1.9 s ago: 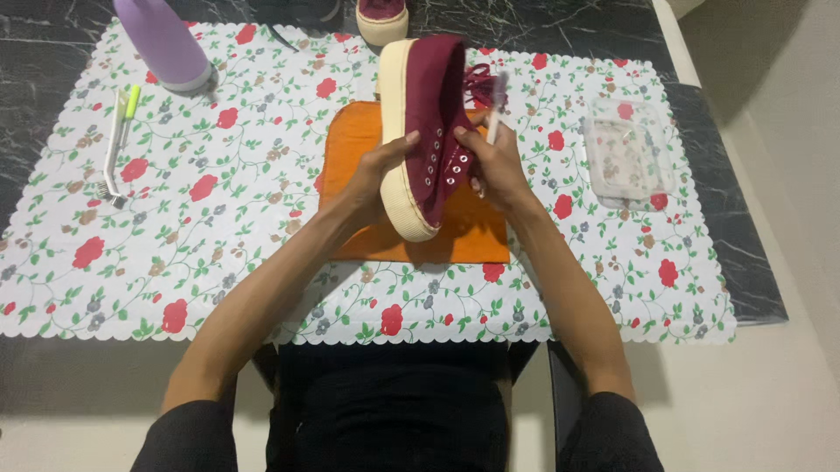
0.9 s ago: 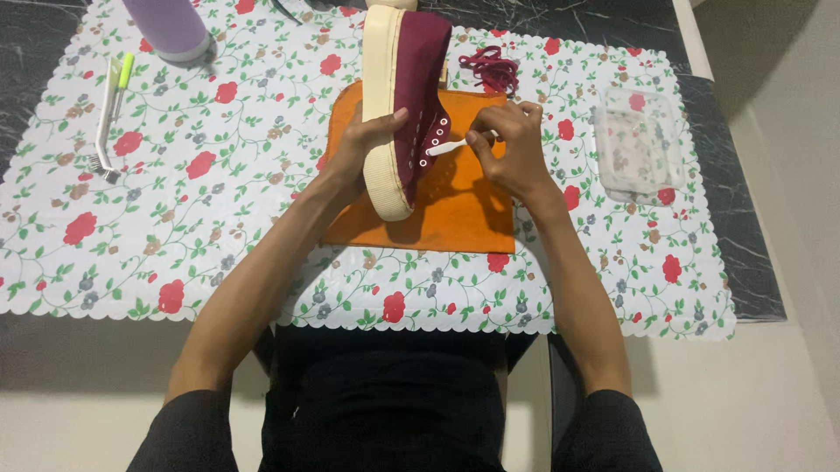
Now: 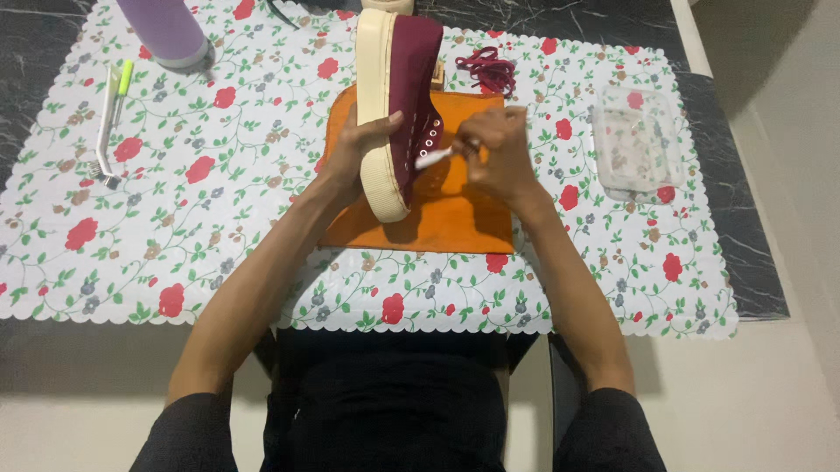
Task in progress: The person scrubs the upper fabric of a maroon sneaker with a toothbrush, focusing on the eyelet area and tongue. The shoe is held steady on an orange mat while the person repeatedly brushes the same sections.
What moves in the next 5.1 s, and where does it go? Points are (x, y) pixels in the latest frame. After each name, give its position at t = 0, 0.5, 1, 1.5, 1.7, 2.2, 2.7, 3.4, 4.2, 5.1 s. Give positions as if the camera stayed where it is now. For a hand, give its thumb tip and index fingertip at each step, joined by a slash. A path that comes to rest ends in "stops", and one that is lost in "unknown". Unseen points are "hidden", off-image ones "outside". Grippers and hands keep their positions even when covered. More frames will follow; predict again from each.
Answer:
maroon sneaker with cream sole: (396, 113) (397, 112) (400, 115) (402, 115) (398, 113) (393, 107) (398, 109) (407, 122) (407, 119) (412, 128)
white toothbrush: (465, 146) (459, 157) (472, 136) (461, 156) (472, 137) (461, 152) (465, 157) (481, 143) (497, 122) (482, 141)
left hand: (417, 113)/(399, 91) (415, 114)/(399, 90) (418, 115)/(405, 89) (414, 113)/(400, 92) (412, 117)/(400, 91) (406, 111)/(394, 86) (413, 116)/(401, 83) (406, 130)/(402, 95) (413, 135)/(416, 118) (415, 134)/(415, 118)
right hand: (446, 149)/(459, 154) (447, 149)/(456, 154) (456, 137)/(467, 145) (449, 154)/(456, 161) (460, 137)/(463, 144) (454, 149)/(460, 158) (450, 153)/(461, 165) (467, 133)/(478, 144) (478, 117)/(485, 135) (462, 140)/(473, 150)

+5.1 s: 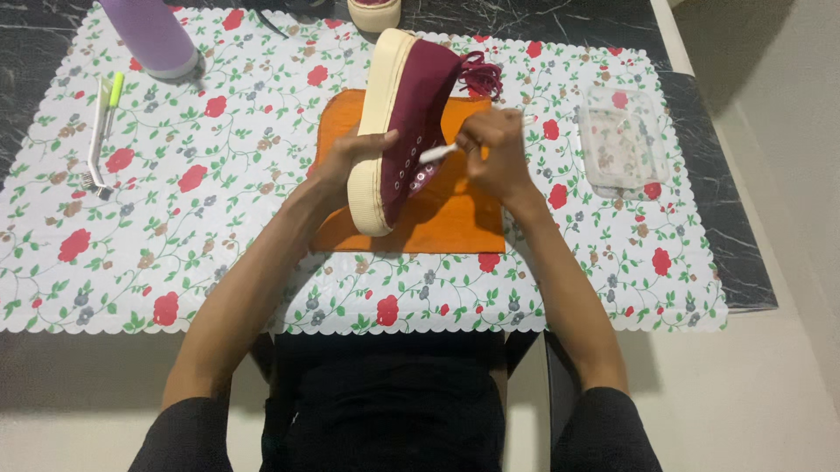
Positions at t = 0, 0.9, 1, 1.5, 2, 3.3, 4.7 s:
white toothbrush: (470, 142) (478, 131) (473, 138) (467, 143) (467, 146) (460, 127) (475, 128)
left hand: (403, 135)/(404, 120) (393, 135)/(406, 125) (395, 130)/(408, 121) (394, 128)/(408, 129) (396, 130)/(414, 136) (397, 131)/(396, 122) (427, 134)/(389, 102)
right hand: (450, 141)/(461, 151) (461, 129)/(468, 140) (463, 132)/(467, 142) (448, 135)/(457, 146) (436, 151)/(453, 144) (420, 147)/(434, 142) (455, 112)/(452, 147)

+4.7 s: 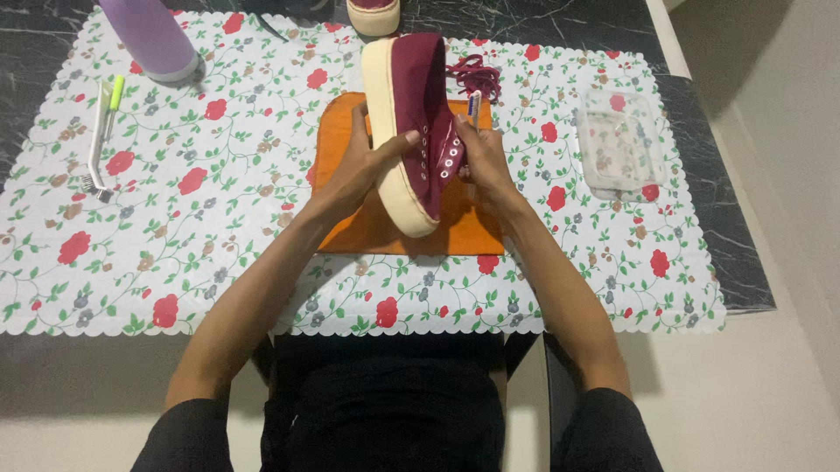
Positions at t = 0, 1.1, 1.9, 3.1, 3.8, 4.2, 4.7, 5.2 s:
maroon sneaker with cream sole: (411, 132) (406, 147) (401, 159) stops
white toothbrush: (474, 131) (484, 131) (474, 144) (464, 156) (465, 154) (470, 151) (478, 137) (468, 158)
left hand: (427, 136)/(389, 105) (408, 150)/(384, 114) (403, 160)/(382, 125) stops
right hand: (454, 115)/(452, 150) (459, 127)/(469, 138) (445, 149)/(455, 155) (433, 166)/(442, 168) (435, 164)/(448, 166) (437, 158)/(454, 161) (448, 133)/(459, 143) (439, 162)/(439, 164)

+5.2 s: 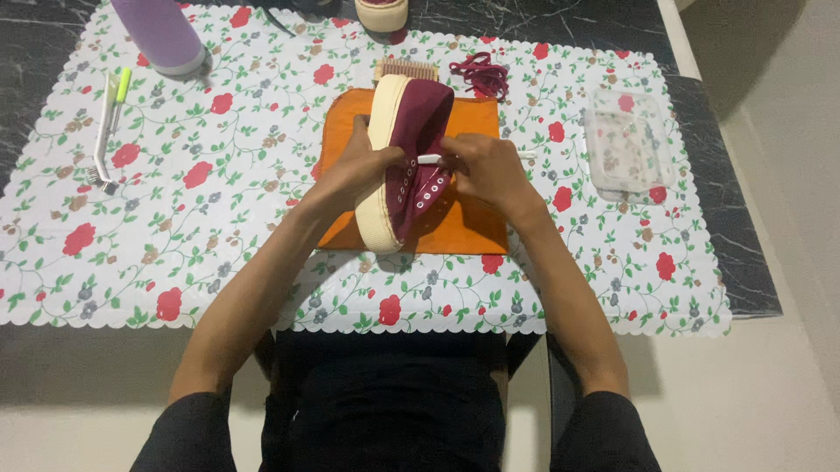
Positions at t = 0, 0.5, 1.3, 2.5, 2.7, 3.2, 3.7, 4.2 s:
white toothbrush: (475, 157) (484, 147) (473, 170) (480, 125) (484, 124) (471, 141) (489, 132) (477, 134)
right hand: (445, 160)/(446, 163) (455, 142)/(457, 144) (448, 181)/(446, 179) (453, 134)/(461, 124) (436, 139)/(456, 130) (438, 150)/(453, 141) (447, 143)/(460, 134) (437, 135)/(449, 135)

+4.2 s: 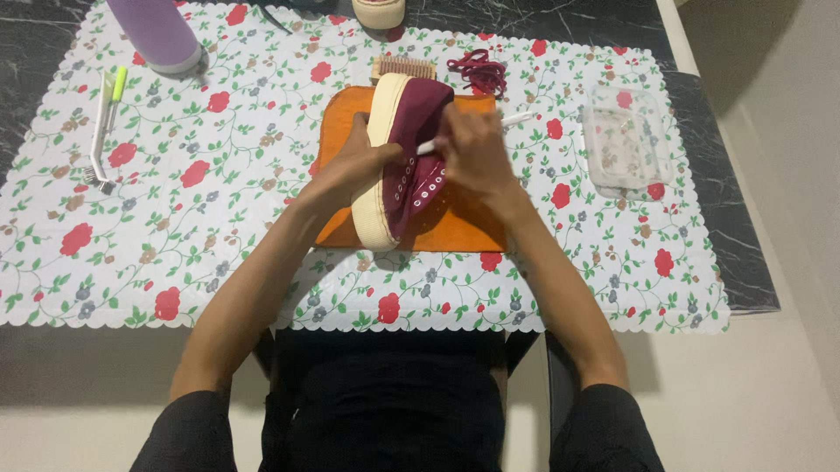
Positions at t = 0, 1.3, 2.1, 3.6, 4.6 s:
maroon sneaker with cream sole: (400, 160) (400, 161) (401, 161) (397, 161) (412, 181)
white toothbrush: (475, 132) (493, 130) (493, 138) (483, 140) (471, 129)
left hand: (407, 159)/(388, 129) (409, 159)/(386, 130) (404, 158)/(385, 129) (411, 144)/(383, 126) (434, 129)/(428, 137)
right hand: (435, 134)/(447, 133) (453, 131)/(465, 126) (456, 144)/(463, 137) (435, 155)/(453, 130) (414, 140)/(428, 123)

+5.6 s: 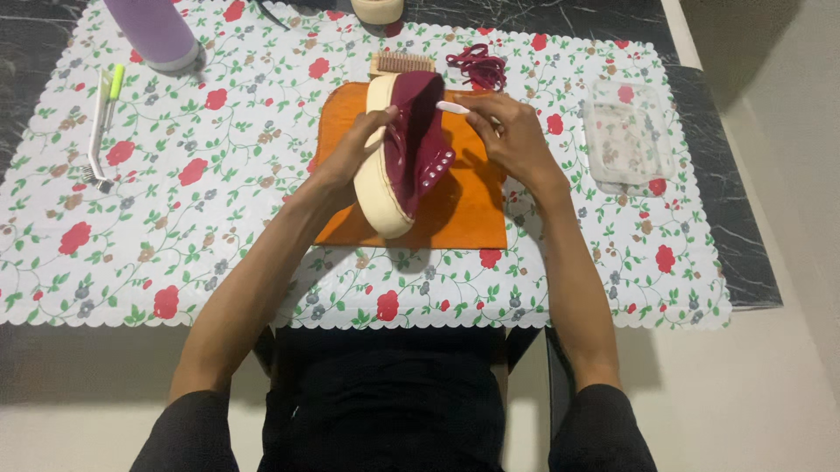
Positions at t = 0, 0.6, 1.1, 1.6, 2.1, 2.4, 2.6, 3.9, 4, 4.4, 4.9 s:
white toothbrush: (487, 118) (469, 137) (468, 135) (481, 113) (481, 117) (479, 114) (468, 122) (485, 112) (467, 133) (463, 142) (479, 117)
left hand: (418, 117)/(399, 110) (403, 99)/(388, 109) (415, 107)/(388, 105) (399, 119)/(415, 128) (397, 118)/(415, 131) (397, 119)/(413, 129) (402, 112)/(394, 118) (400, 112)/(404, 119) (423, 113)/(403, 112) (411, 109)/(394, 107) (382, 113)/(401, 126)
right hand: (469, 113)/(456, 105) (461, 136)/(442, 127) (455, 142)/(446, 141) (473, 122)/(461, 120) (459, 130)/(457, 121) (474, 124)/(458, 119) (460, 135)/(447, 140) (484, 122)/(466, 117) (468, 151)/(449, 138) (459, 149)/(451, 149) (473, 119)/(461, 121)

